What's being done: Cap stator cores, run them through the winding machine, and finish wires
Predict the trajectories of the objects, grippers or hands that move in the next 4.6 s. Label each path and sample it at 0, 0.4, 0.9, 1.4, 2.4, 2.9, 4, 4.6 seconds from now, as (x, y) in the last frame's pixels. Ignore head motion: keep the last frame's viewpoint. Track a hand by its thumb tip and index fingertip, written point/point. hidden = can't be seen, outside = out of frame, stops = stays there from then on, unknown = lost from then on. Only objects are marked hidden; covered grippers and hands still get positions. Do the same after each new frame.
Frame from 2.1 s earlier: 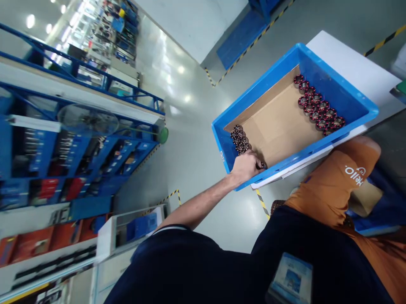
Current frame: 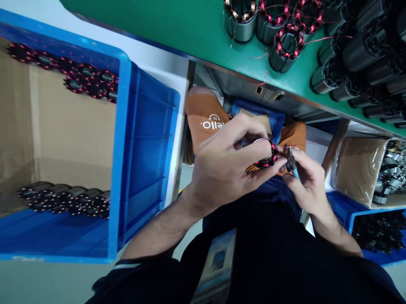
blue-handled wire cutters: (292, 163) (293, 154) (290, 152) (289, 145) (274, 152) (282, 156) (292, 161) (287, 150)
red-wound stator: (266, 154) (255, 146) (270, 132) (260, 129) hidden hidden hidden hidden
copper-wound stator: (241, 19) (241, 19) (241, 19) (241, 19) (241, 19) (239, 6) (263, 149) (266, 134)
left hand: (284, 157)/(265, 159) (280, 156)/(258, 155) (299, 135)/(275, 143) (291, 130)/(270, 137) unknown
right hand: (283, 173)/(270, 152) (284, 164)/(271, 147) (279, 155)/(280, 130) (281, 152)/(278, 127) (269, 158)/(266, 145) (276, 161)/(270, 146) (284, 171)/(269, 147) (280, 156)/(275, 131)

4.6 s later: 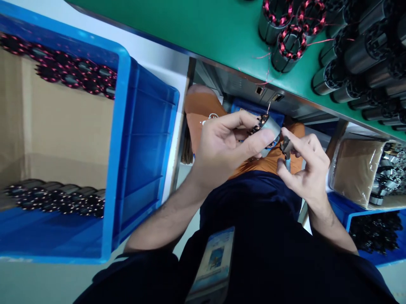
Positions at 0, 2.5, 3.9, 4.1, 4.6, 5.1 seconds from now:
blue-handled wire cutters: (287, 150) (265, 143) (297, 160) (295, 159) (294, 161) (287, 151)
copper-wound stator: (267, 133) (127, 195) hidden hidden hidden hidden
copper-wound stator: hidden hidden (267, 143) (267, 146) (263, 147) (269, 129)
left hand: (281, 133)/(264, 140) (124, 207)/(145, 192) (295, 151)/(279, 151) (293, 154)/(273, 155) (287, 153)/(269, 153) (287, 124)/(267, 136)
right hand: (280, 157)/(276, 131) (262, 156)/(259, 138) (286, 168)/(281, 137) (283, 171)/(277, 139) (281, 164)/(271, 145) (280, 154)/(279, 128)

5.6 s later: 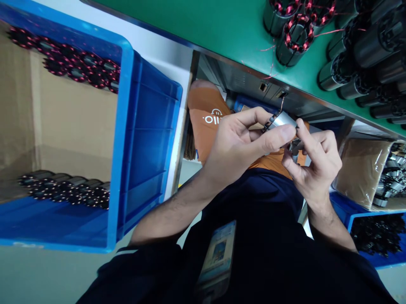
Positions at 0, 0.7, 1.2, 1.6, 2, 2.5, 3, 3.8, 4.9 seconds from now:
blue-handled wire cutters: (295, 148) (283, 135) (276, 137) (271, 139) (276, 147) (290, 158) (295, 158) (297, 149) (285, 140)
copper-wound stator: (281, 129) (182, 107) (108, 170) (105, 192) hidden hidden hidden hidden hidden
red-wound stator: (294, 41) (294, 41) (294, 41) (294, 41) (294, 41) (306, 53) (266, 139) (253, 132) (242, 118)
left hand: (310, 125)/(279, 136) (184, 112)/(176, 114) (115, 175)/(125, 164) (102, 194)/(125, 174) (179, 114)/(163, 47) (309, 83)/(301, 74) (287, 145)/(270, 146) (281, 148)/(257, 142) (257, 107)/(246, 124)
right hand: (284, 151)/(290, 120) (276, 146)/(277, 118) unknown

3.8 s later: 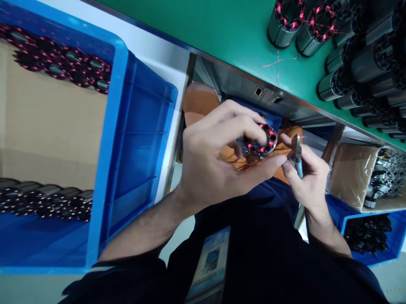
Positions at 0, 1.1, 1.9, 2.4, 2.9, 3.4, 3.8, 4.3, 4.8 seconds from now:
blue-handled wire cutters: (298, 155) (285, 146) (268, 150) (259, 151) (295, 165) (306, 160) (306, 163) (301, 153) (297, 156)
red-wound stator: (260, 141) (247, 125) outside hidden hidden hidden hidden hidden hidden
red-wound stator: (285, 21) (285, 21) (285, 21) (285, 21) (288, 98) (287, 146) (284, 150) (278, 131) (288, 133)
left hand: (287, 157)/(263, 150) (263, 116)/(248, 130) (18, 65)/outside (253, 44)/outside (307, 107)/(292, 110) (304, 153)/(296, 155) (302, 163)/(292, 157) (289, 142)/(276, 139) (317, 146)/(286, 140)
right hand: (283, 161)/(273, 140) (277, 155)/(273, 130) unknown

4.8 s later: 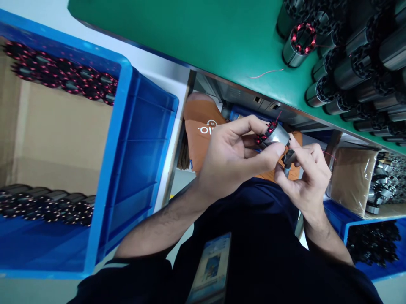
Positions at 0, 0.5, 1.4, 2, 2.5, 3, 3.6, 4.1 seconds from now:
blue-handled wire cutters: (289, 160) (291, 160) (278, 151) (268, 153) (258, 158) (274, 166) (296, 166) (295, 168)
red-wound stator: (275, 139) (275, 138) (117, 94) (5, 92) (8, 87) (12, 81) stops
red-wound stator: (299, 44) (299, 44) (299, 44) (299, 44) (299, 44) (292, 56) (272, 152) (269, 153)
left hand: (300, 151)/(273, 145) (306, 152)/(269, 146) (131, 105)/(133, 103) (28, 92)/(17, 90) (53, 1)/outside (294, 72)/(294, 60) (295, 156)/(279, 159) (290, 159)/(279, 159)
right hand: (278, 161)/(276, 141) (276, 163)/(278, 138) (267, 160)/(272, 133) (258, 163)/(258, 140) (255, 165)/(250, 145) (273, 174)/(268, 154) (283, 175)/(287, 141) (284, 175)/(276, 150)

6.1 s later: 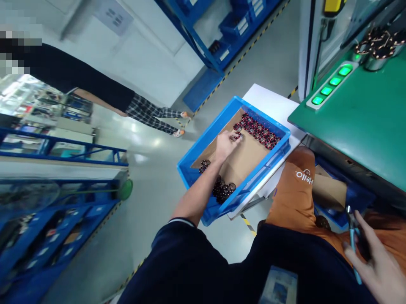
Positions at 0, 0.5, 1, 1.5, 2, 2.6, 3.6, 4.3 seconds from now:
blue-handled wire cutters: hidden (335, 218) (356, 111) stops
left hand: (242, 136)/(238, 137) (245, 134)/(239, 126) unknown

